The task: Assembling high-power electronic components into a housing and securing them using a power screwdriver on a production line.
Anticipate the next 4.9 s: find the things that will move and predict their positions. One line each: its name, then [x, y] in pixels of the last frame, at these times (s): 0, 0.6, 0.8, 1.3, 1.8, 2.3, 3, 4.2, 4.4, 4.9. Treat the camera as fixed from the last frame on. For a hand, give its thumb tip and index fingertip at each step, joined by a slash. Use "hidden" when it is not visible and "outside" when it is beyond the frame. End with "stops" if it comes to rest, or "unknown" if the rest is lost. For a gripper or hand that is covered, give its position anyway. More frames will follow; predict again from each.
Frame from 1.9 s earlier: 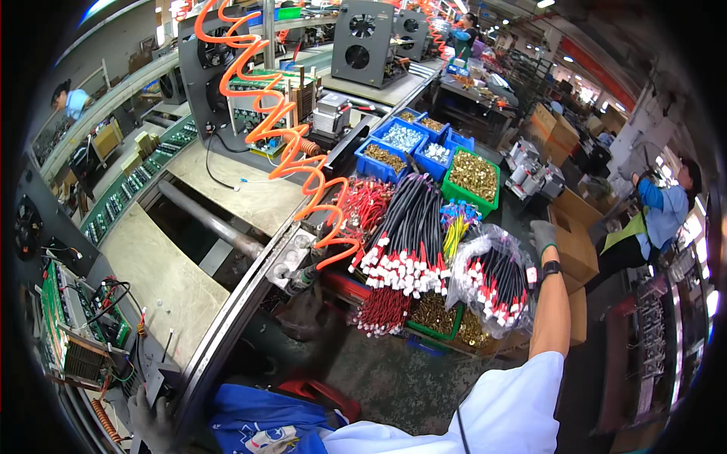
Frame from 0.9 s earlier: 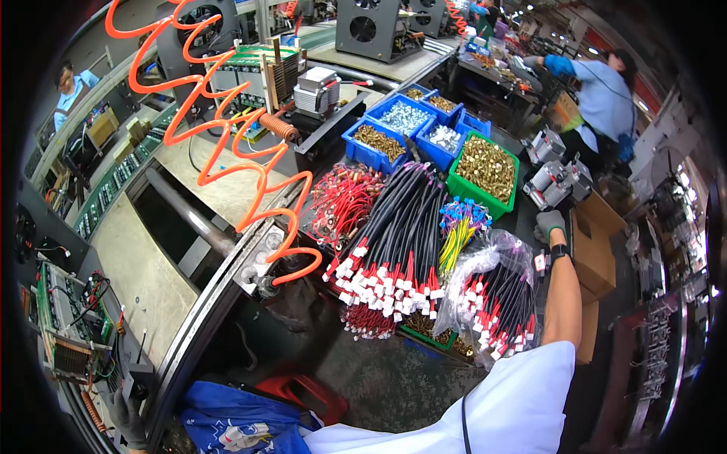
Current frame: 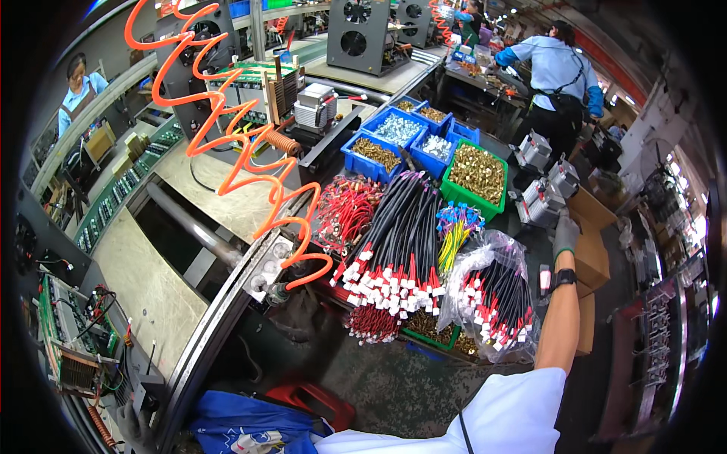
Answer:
grey transformer with silver windings: [538, 204] [548, 223] [548, 224] [559, 239] [483, 282] [203, 364] [123, 390] [108, 408] [106, 406] [112, 407]
left hand: [137, 412]/[129, 399] [140, 411]/[129, 398] [140, 411]/[129, 396] [145, 411]/[135, 400] [150, 404]/[141, 404] outside/[141, 419] [111, 440]/[124, 437] [127, 420]/[133, 420] [126, 420]/[132, 417] [131, 416]/[132, 410]
right hand: [564, 207]/[557, 216] [568, 201]/[550, 212] [568, 202]/[549, 206] [581, 223]/[565, 213] [264, 420]/[250, 389] [289, 408]/[205, 329] [122, 354]/[128, 366] [129, 437]/[119, 383] [127, 435]/[117, 379] [124, 434]/[120, 374]

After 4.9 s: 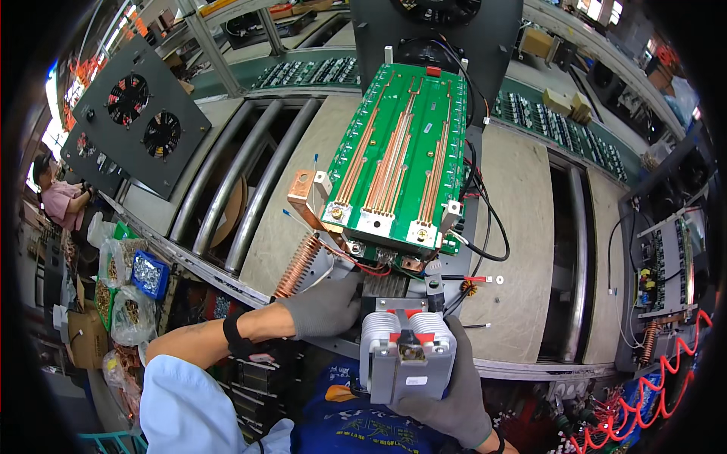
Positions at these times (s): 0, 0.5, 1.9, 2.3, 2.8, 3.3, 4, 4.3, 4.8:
grey transformer with silver windings: [407, 352] [396, 348] [370, 311] [357, 305] [349, 303] [361, 313] [365, 316] [382, 312] [393, 295]
thin black cable with white connector: [474, 327] [474, 327] [464, 322] [459, 322] [446, 336] [469, 353] stops
left hand: [359, 302]/[358, 286] [361, 311]/[360, 287] [376, 355]/[361, 264] [362, 341]/[351, 260] [350, 342]/[338, 267] [356, 348]/[357, 280] [361, 349]/[360, 278] [369, 346]/[365, 267] [173, 290]/[176, 289]
right hand: [396, 406]/[447, 319] [394, 396]/[436, 315] [436, 346]/[440, 325] [449, 339]/[450, 323] [469, 344]/[471, 344] [464, 376]/[473, 334] [396, 351]/[401, 320] [403, 352]/[406, 322] [409, 339]/[416, 326]

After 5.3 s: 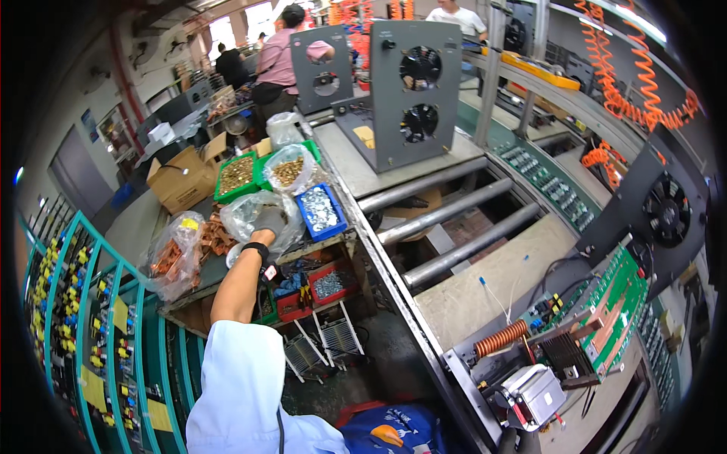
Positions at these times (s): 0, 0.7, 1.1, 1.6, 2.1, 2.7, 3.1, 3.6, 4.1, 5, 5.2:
grey transformer with silver windings: [532, 397] [533, 396] [533, 396] [533, 396] [533, 396] [533, 396] [533, 396] [533, 396] [533, 396] [493, 358] [492, 358]
dark metal housing with fans and green circuit board: [608, 312] [608, 312] [608, 312] [608, 312] [608, 312] [608, 312] [608, 312] [595, 310] [584, 312] stops
small brass bolt: hidden hidden [452, 290] hidden hidden [505, 439] [562, 410] [521, 436] [481, 409] hidden hidden
left hand: [284, 217]/[281, 214] [295, 226]/[301, 230] [443, 294]/[445, 285] [457, 310]/[461, 303] [443, 313]/[443, 310] [481, 446]/[505, 436] [498, 409]/[520, 372] [448, 335]/[452, 325] [434, 280]/[438, 270] [476, 388]/[485, 331] [477, 388]/[484, 331]
right hand: [513, 430]/[518, 427] [431, 446]/[434, 420] [370, 401]/[369, 393] [377, 394]/[378, 396] [401, 411]/[399, 396] [504, 445]/[503, 433] [561, 417]/[559, 406] [521, 440]/[519, 434] [481, 415]/[475, 407] [504, 377]/[500, 377] [505, 376]/[503, 375]

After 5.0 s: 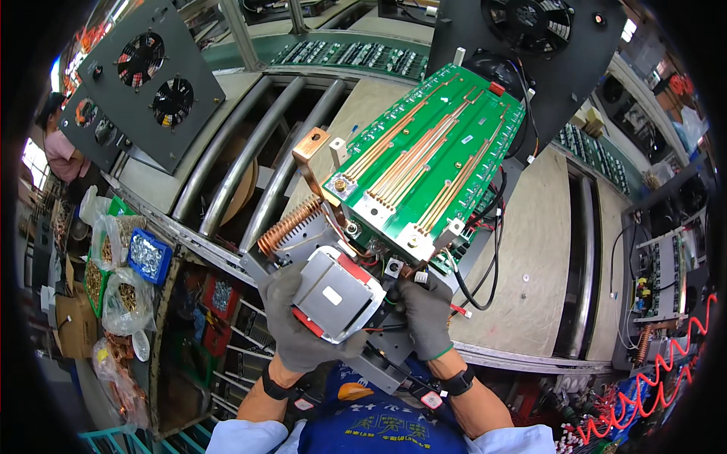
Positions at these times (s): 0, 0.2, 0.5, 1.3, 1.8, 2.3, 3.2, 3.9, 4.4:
left hand: [359, 327]/[299, 276] [360, 326]/[298, 277] [362, 326]/[299, 277] [358, 322]/[307, 273] [359, 324]/[309, 270] [359, 323]/[309, 272] [365, 322]/[315, 269] [363, 328]/[317, 269] [363, 325]/[325, 270]

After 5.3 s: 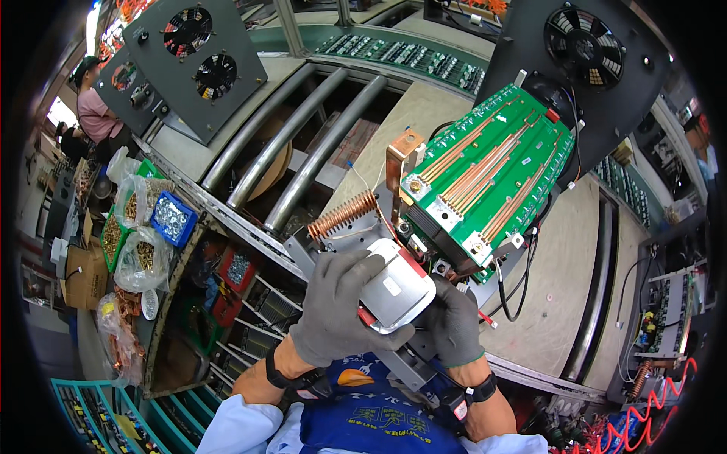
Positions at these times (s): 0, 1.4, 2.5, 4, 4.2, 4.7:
grey transformer with silver windings: [395, 286] [406, 288] [402, 292] [370, 273] stops
left hand: [399, 321]/[380, 261] [410, 321]/[396, 261] [399, 328]/[389, 266] [412, 378]/[410, 324] [441, 336]/[447, 307] [406, 276]/[431, 277]
right hand: [434, 282]/[429, 270] [444, 283]/[434, 274] [437, 286]/[437, 273] [401, 317]/[407, 282] [427, 291]/[418, 297] [440, 299]/[433, 281]

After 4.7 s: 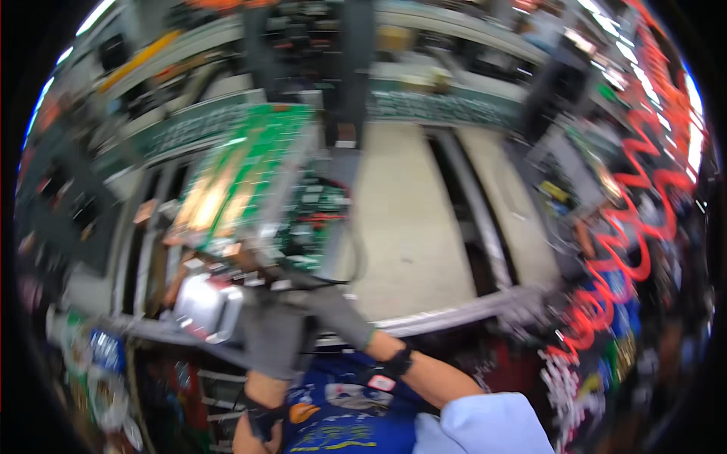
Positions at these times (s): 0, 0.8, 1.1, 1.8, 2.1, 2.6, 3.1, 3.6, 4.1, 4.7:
slim dark metal wrench: hidden hidden hidden hidden hidden [325, 280] [288, 298] [282, 306] [276, 301] [272, 317]
left hand: [257, 296]/[274, 287] [224, 263]/[237, 258] [226, 264]/[240, 259] [242, 280]/[252, 268] [246, 281]/[261, 271] [260, 286]/[270, 280] [266, 291]/[279, 286] [266, 292]/[280, 287] [260, 291]/[276, 294] [257, 290]/[276, 301]
right hand: [295, 299]/[287, 290] [596, 396]/[597, 402] [584, 420]/[583, 430] [604, 420]/[604, 423] [622, 390]/[618, 392] [368, 306]/[362, 288] [324, 325]/[305, 308] [306, 333]/[288, 312] [294, 335]/[286, 311] [296, 337]/[289, 315]

